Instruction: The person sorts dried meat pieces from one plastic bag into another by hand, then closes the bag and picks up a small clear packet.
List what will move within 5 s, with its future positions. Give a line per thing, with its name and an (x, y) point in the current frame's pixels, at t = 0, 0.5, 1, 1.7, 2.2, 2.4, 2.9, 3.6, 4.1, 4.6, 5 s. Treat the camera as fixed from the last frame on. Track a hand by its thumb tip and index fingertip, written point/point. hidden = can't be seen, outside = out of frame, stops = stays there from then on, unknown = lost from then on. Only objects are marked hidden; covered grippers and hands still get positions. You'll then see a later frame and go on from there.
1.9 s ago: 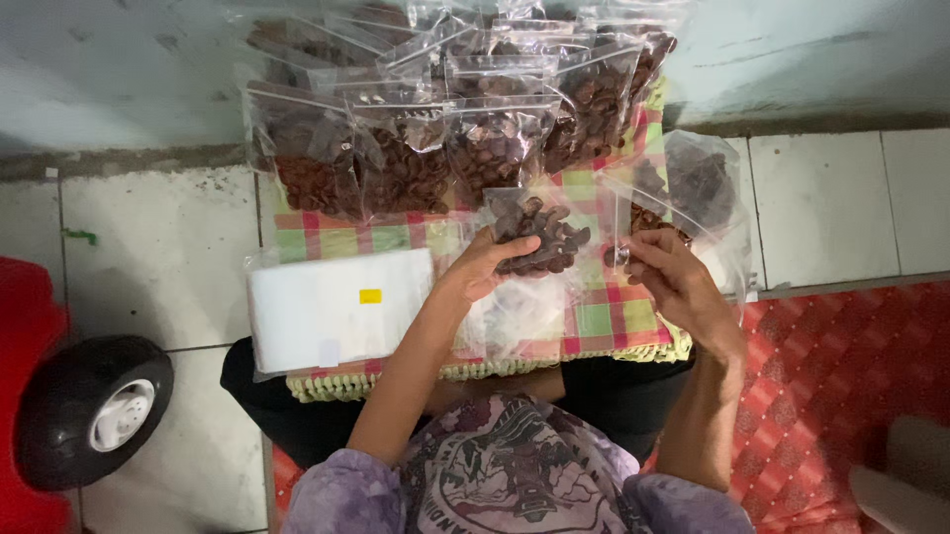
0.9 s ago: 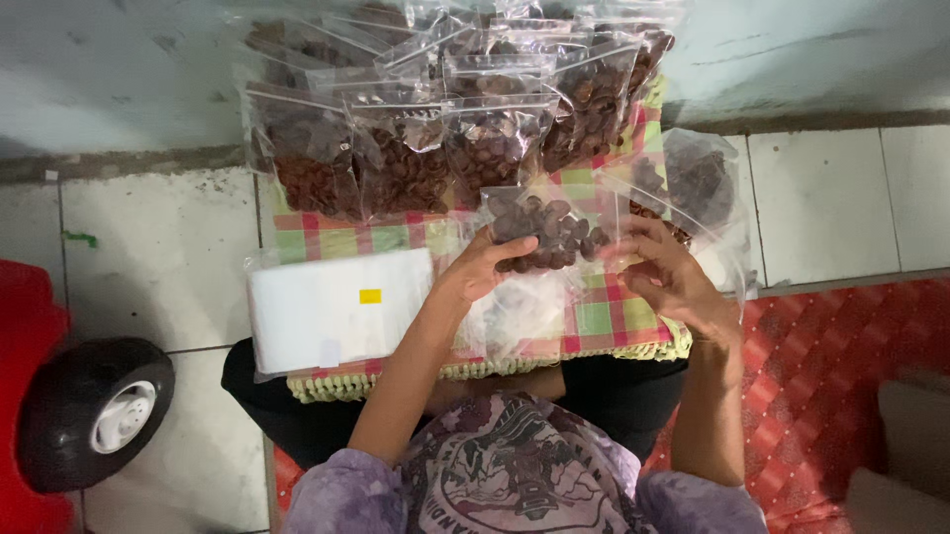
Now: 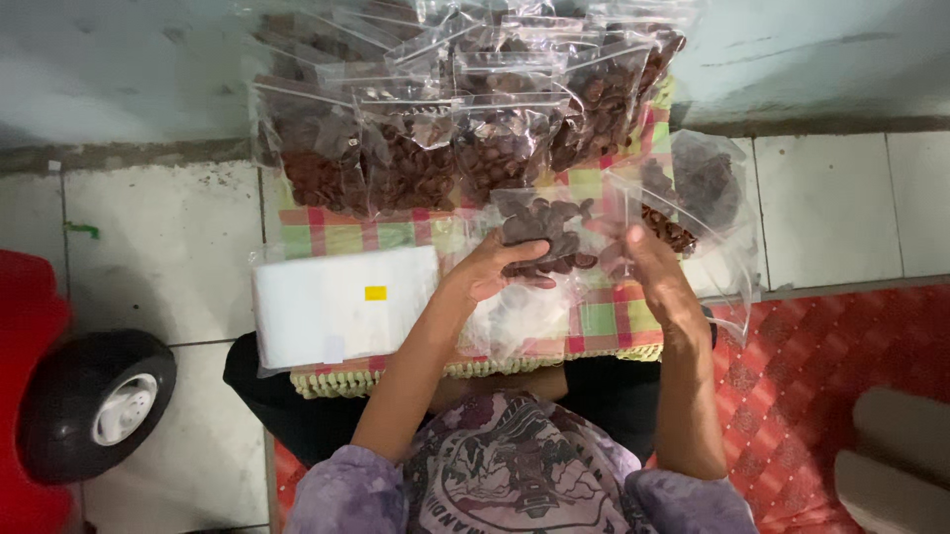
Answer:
handful of dried meat pieces: hidden hidden (648, 240) (659, 257) (636, 233) (628, 224) (595, 226) hidden hidden hidden hidden
right hand: (634, 228)/(600, 228) (682, 261)/(669, 241) (650, 254)/(656, 231) (649, 254)/(658, 234) (635, 236)/(625, 218) (632, 225)/(631, 197) (648, 223)/(664, 168) (649, 237)/(655, 172) (671, 263)/(675, 223) (644, 245)/(649, 217) (669, 241)/(668, 226)

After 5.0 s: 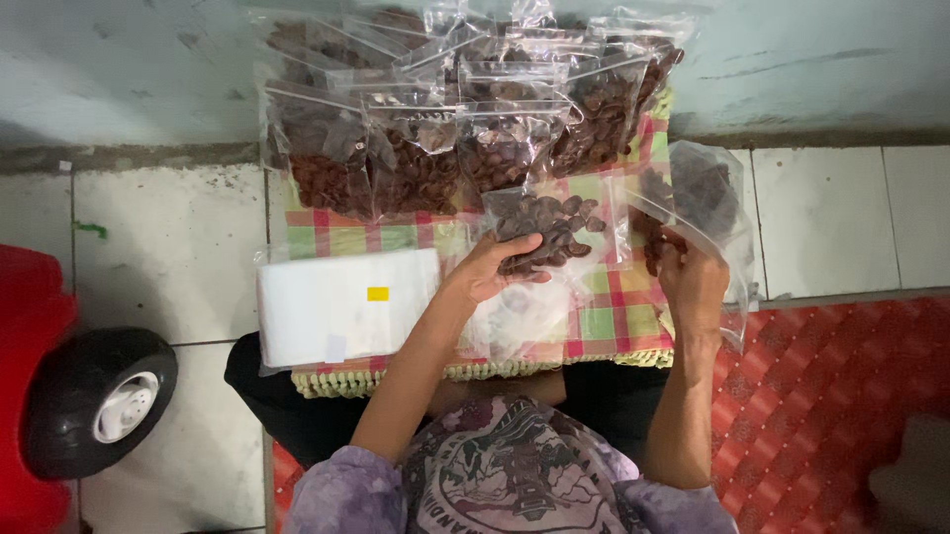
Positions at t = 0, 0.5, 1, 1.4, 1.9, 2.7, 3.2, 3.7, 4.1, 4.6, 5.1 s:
handful of dried meat pieces: (653, 243) (646, 242) (656, 243) (653, 252) (659, 243) (623, 248) hidden hidden hidden hidden hidden
left hand: (541, 240)/(543, 233) (540, 242)/(541, 232) (540, 243)/(544, 232) (542, 242)/(543, 234) (543, 245)/(546, 236) (546, 255)/(552, 237) (547, 254)/(551, 238) (537, 241)/(542, 232) (546, 254)/(553, 240) (538, 246)/(547, 226) (501, 210)/(534, 215)
right hand: (667, 246)/(666, 232) (641, 260)/(652, 229) (668, 254)/(664, 238) (635, 274)/(646, 239) (650, 261)/(663, 236) (636, 260)/(632, 225) (630, 251)/(620, 201) (657, 226)/(674, 176) (621, 240)/(634, 180) (640, 248)/(650, 196) (644, 239)/(667, 197)

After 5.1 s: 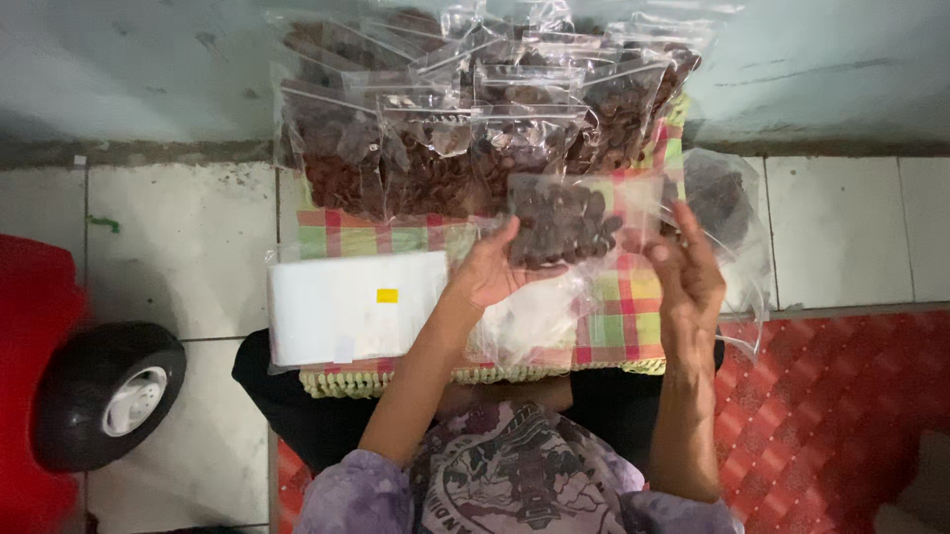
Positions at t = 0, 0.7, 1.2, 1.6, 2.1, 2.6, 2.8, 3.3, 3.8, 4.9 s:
small clear zip bag of dried meat: (572, 221) (544, 240) (541, 249) (536, 250) stops
handful of dried meat pieces: hidden hidden hidden (664, 243) (618, 253) (605, 262) (595, 274) hidden hidden hidden
left hand: (514, 214)/(548, 220) (554, 279)/(551, 274) (549, 291)/(551, 277) (549, 286)/(551, 274) (550, 286)/(552, 271) (548, 287)/(549, 277) (546, 279)/(556, 271) (537, 273)/(553, 264) (537, 276)/(556, 267) (537, 281)/(547, 275)
right hand: (660, 247)/(684, 205) (608, 276)/(627, 226) (657, 257)/(672, 213) (658, 248)/(656, 230) (627, 268)/(629, 244) (626, 270)/(619, 240) (613, 279)/(608, 237) (599, 285)/(596, 232) (602, 278)/(605, 225) (655, 222)/(649, 199)

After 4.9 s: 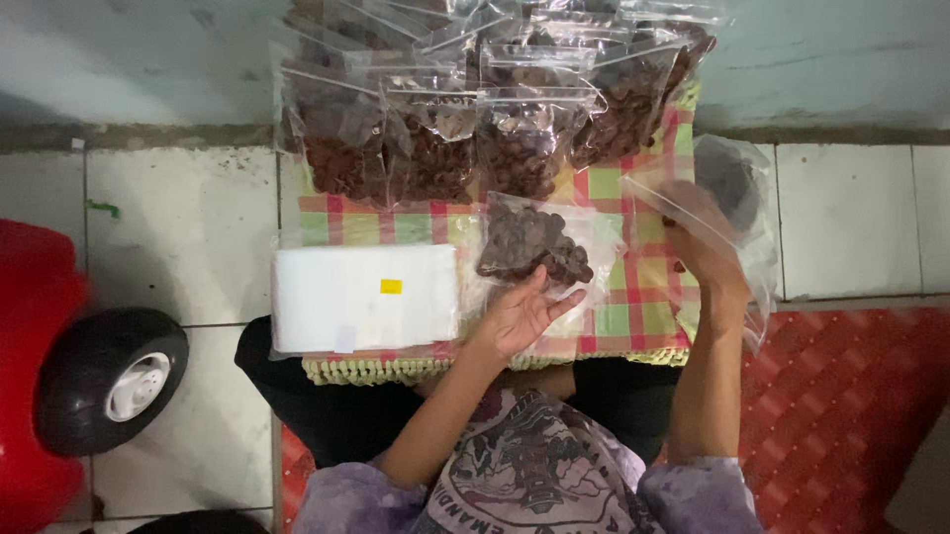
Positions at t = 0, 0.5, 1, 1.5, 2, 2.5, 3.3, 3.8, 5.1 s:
handful of dried meat pieces: hidden (679, 267) (666, 261) (618, 268) (615, 259) (614, 262) (603, 246) hidden hidden
right hand: (664, 211)/(659, 187) (684, 284)/(668, 239) (662, 262)/(653, 249) (620, 274)/(622, 259) (625, 269)/(623, 246) (624, 270)/(623, 247) (612, 263)/(612, 235) (613, 252)/(615, 232) (625, 277)/(599, 257)

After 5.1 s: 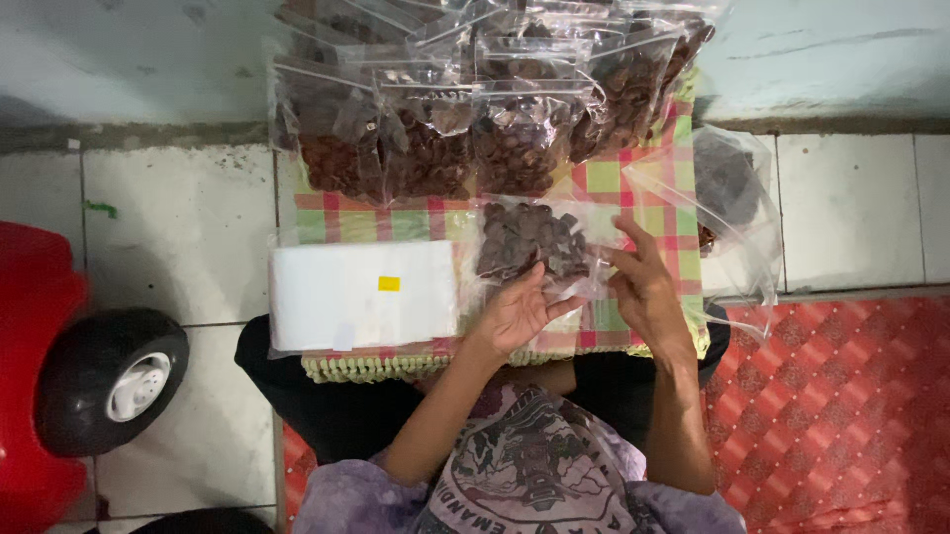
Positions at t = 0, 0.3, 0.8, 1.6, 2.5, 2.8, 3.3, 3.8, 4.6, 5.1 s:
small clear zip bag of dried meat: (540, 243) (540, 242) (541, 243) (539, 244) (537, 284) (537, 284) (542, 288) (549, 295) (566, 293) (561, 295)
left hand: (543, 269)/(553, 264) (544, 274)/(550, 267) (544, 267)/(554, 263) (545, 269)/(557, 263) (567, 263)/(552, 213) (560, 252)/(558, 235) (556, 258)/(556, 249) (555, 278)/(556, 261) (574, 270)/(563, 285) (563, 274)/(556, 274)
right hand: (623, 271)/(596, 252) (623, 279)/(585, 257) (618, 284)/(586, 258) (625, 267)/(608, 246) (592, 268)/(602, 242) (582, 269)/(590, 240) (572, 265)/(574, 258) (571, 270)/(565, 264) (587, 271)/(578, 270) (577, 277)/(572, 269)

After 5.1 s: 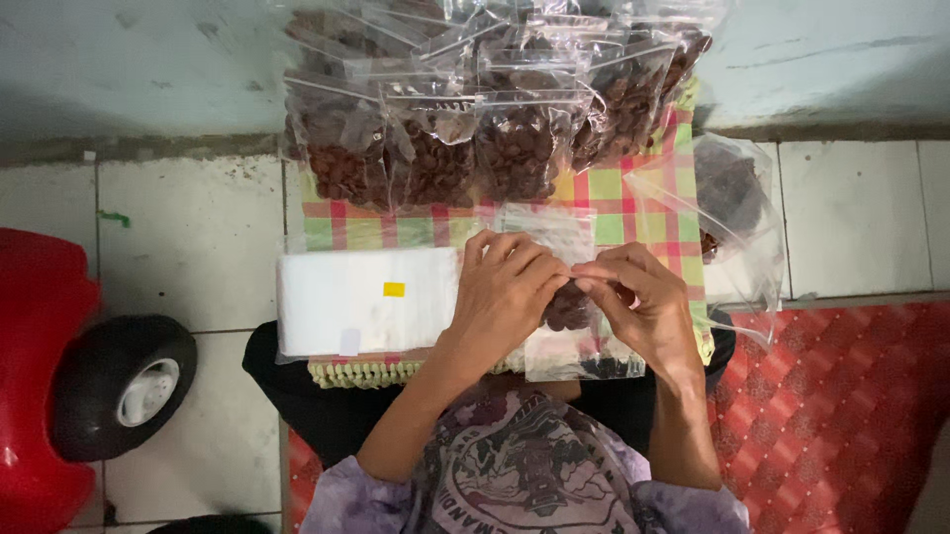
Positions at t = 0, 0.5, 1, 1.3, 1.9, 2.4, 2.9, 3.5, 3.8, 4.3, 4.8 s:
small clear zip bag of dried meat: (564, 297) (559, 292) (557, 294) (555, 285) (551, 288) (549, 286) (543, 292) (545, 291) (543, 292) (552, 288) (554, 281)
left hand: (566, 277)/(558, 276) (552, 272)/(547, 267) (552, 279)/(546, 283) (548, 280)/(550, 269) (550, 273)/(550, 271) (544, 272)/(543, 275) (543, 267)/(545, 267) (547, 270)/(549, 259) (541, 261)/(543, 266) (556, 272)/(554, 261) (548, 275)/(546, 268)
right hand: (579, 280)/(575, 271) (580, 270)/(574, 261) (569, 272)/(567, 274) (573, 270)/(571, 272) (565, 267)/(560, 271) (560, 268)/(553, 269) (550, 269)/(547, 263) (556, 264)/(554, 259) (553, 259)/(553, 263) (580, 271)/(575, 268) (568, 273)/(571, 263)

